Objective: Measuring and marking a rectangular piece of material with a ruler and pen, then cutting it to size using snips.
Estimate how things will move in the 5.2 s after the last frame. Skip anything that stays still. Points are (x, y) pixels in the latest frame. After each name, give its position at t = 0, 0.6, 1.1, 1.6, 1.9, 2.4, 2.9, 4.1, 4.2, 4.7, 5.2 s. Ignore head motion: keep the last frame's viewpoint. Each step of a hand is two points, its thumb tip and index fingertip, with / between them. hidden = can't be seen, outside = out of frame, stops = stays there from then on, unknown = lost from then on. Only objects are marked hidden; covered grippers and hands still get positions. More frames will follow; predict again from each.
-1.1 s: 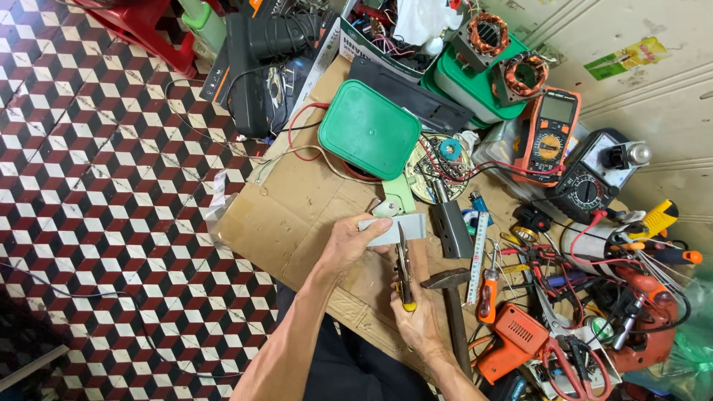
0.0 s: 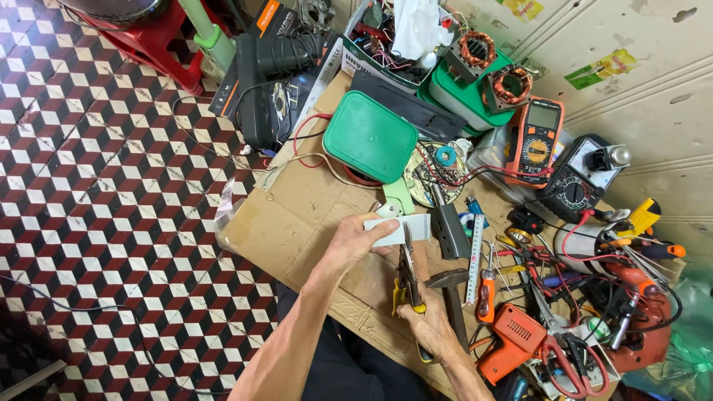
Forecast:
small rectangular metal sheet: (398, 229) (381, 220) (385, 218) (390, 217) (391, 218) (389, 220) (381, 221) (380, 214) (381, 213) (378, 210) (371, 211)
yellow-and-black tin snips: (411, 281) (396, 265) (397, 265) (400, 265) (401, 266) (398, 267) (389, 268) (388, 262) stops
left hand: (394, 223)/(394, 224) (371, 209)/(376, 222) (373, 237)/(376, 194) (374, 237)/(382, 202) (373, 237)/(382, 205) (371, 240)/(380, 211) (362, 240)/(371, 209) (361, 232)/(371, 197) (363, 232)/(374, 197) (361, 232)/(367, 197) (354, 230)/(356, 204)
right hand: (403, 309)/(404, 287) (382, 281)/(391, 269) (388, 284)/(389, 277) (390, 290)/(390, 280) (391, 298)/(393, 277) (385, 291)/(397, 266) (383, 290)/(383, 284) (383, 280)/(386, 273) (383, 279)/(385, 273) (381, 277)/(385, 271) (383, 286)/(392, 266)

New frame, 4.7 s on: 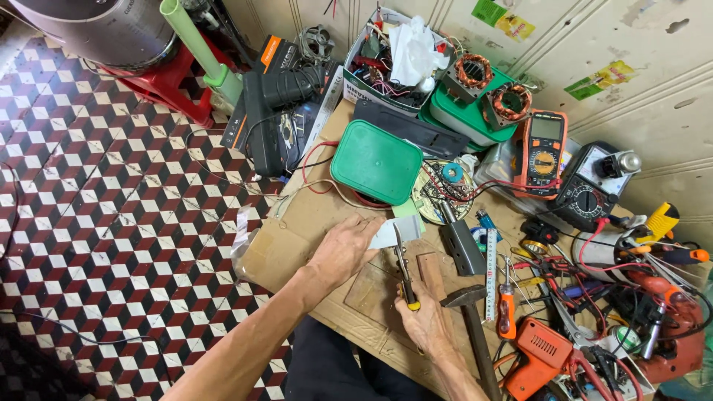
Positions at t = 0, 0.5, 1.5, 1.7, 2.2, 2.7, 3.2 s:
left hand: (375, 254)/(379, 219) (368, 253)/(369, 227) (372, 264)/(373, 234) stops
right hand: (398, 298)/(402, 291) (400, 307)/(408, 285) (394, 311)/(398, 298) (393, 306)/(397, 294) (395, 305)/(396, 303) (394, 303)/(399, 300) (393, 309)/(397, 306)

